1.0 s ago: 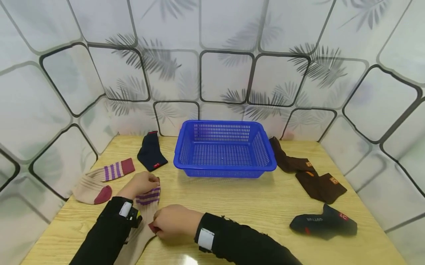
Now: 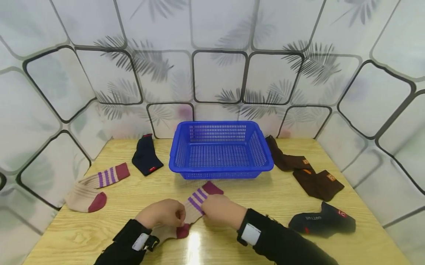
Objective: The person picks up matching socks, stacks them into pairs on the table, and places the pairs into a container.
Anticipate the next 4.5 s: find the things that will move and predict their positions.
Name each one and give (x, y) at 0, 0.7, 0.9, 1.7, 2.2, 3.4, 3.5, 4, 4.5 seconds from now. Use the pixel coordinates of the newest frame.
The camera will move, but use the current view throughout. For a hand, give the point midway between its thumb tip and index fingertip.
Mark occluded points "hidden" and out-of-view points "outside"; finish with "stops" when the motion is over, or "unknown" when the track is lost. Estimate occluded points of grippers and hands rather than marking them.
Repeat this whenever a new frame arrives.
beige sock with purple stripes: (188, 214) (199, 208) (212, 204) (231, 194) stops
beige sock with purple stripes: (86, 188) (86, 188) (86, 188) (86, 188) (88, 185) (187, 178) (194, 188) (216, 190) (224, 199)
left hand: (183, 223) (191, 232) (201, 229) (166, 188) (107, 196) (182, 156) (192, 162) (199, 176) (190, 191)
right hand: (209, 216) (219, 220) (230, 219) (247, 210) (251, 219) (211, 198) (212, 194) (246, 175) (263, 179)

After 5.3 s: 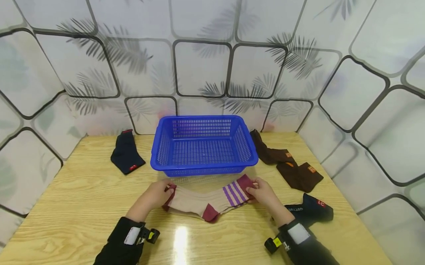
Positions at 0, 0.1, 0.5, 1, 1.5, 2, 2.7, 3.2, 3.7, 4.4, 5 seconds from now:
beige sock with purple stripes: (209, 201) (208, 201) (209, 201) (209, 201) (209, 201) (209, 201) (210, 202) (209, 202) (209, 202) (207, 195) (205, 154)
left hand: (173, 187) (173, 187) (172, 191) (171, 196) (200, 219) (198, 227) (187, 197) (166, 190) (167, 196) (168, 182) (162, 139)
right hand: (247, 185) (248, 185) (249, 184) (250, 184) (219, 209) (221, 223) (230, 199) (249, 186) (248, 188) (246, 172) (250, 137)

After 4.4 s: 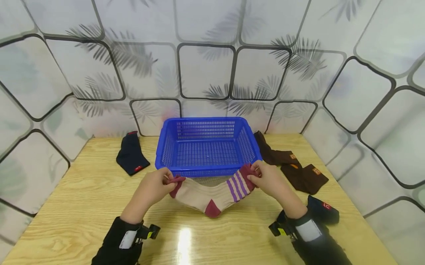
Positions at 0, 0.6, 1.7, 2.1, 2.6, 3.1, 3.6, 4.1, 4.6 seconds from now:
beige sock with purple stripes: (212, 196) (210, 156) (208, 153) (209, 143) (207, 150) stops
navy sock with red logo: (131, 155) (131, 155) (131, 155) (131, 155) (131, 155) (131, 155) (132, 152) (157, 188) (211, 205)
left hand: (173, 183) (168, 141) (180, 145) (179, 136) (180, 140) (160, 133) (144, 172) (186, 204) unknown
right hand: (250, 174) (255, 138) (238, 145) (238, 133) (236, 142) (235, 142) (230, 168) (228, 188) (229, 194)

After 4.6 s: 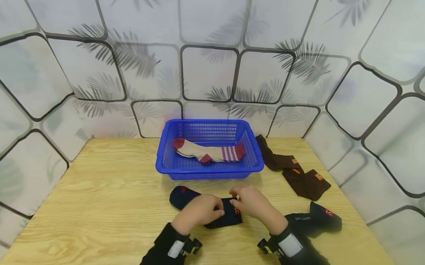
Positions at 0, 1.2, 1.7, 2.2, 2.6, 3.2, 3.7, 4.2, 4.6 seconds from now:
navy sock with red logo: (315, 222) (315, 222) (302, 222) (291, 223) (273, 206) (241, 184) (222, 188) (233, 198) (230, 197)
right hand: (231, 198) (270, 194) unknown

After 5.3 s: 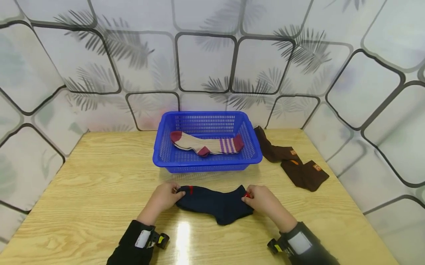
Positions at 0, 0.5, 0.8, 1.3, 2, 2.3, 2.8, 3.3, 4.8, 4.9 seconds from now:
navy sock with red logo: (216, 203) (217, 204) (217, 203) (217, 204) (217, 204) (216, 205) (216, 202) (217, 160) (208, 146) (207, 146)
left hand: (183, 192) (212, 216) (209, 223) (200, 202) (184, 186) (181, 193) (182, 186) (168, 146) (196, 151) (197, 154)
right hand: (245, 199) (227, 218) (223, 238) (233, 217) (247, 199) (248, 201) (245, 196) (253, 156) (220, 145) (214, 152)

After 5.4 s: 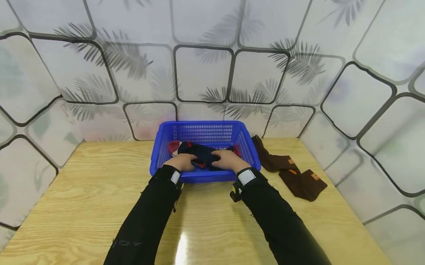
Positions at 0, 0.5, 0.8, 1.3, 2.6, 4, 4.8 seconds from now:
brown sock with orange label: (269, 160) (269, 160) (273, 170) (247, 223) (227, 223) (209, 218) (186, 212)
brown sock with orange label: (303, 184) (303, 184) (303, 184) (303, 184) (303, 184) (296, 213) (245, 207)
left hand: (196, 162) (199, 174) (197, 200) (212, 219) (203, 212) (179, 215) (224, 209)

